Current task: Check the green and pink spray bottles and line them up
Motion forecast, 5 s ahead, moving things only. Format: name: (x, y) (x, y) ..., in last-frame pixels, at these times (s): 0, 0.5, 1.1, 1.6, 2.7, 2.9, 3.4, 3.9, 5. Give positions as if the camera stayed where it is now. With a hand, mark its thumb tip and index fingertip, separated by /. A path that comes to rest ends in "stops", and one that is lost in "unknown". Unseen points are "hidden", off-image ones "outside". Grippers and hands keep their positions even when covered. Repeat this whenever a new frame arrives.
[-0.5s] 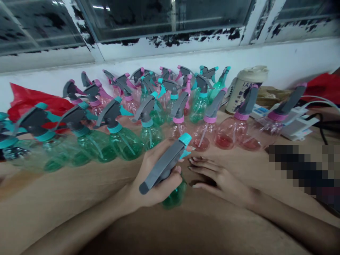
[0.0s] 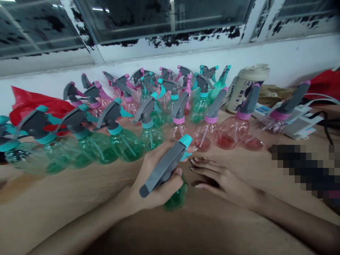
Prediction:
left hand: (177, 171)/(180, 167) (178, 171)/(182, 168) (178, 171)/(190, 160) unknown

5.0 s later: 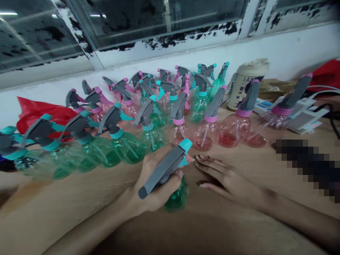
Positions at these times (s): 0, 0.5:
left hand: (179, 171)/(177, 177) (180, 169)/(181, 170)

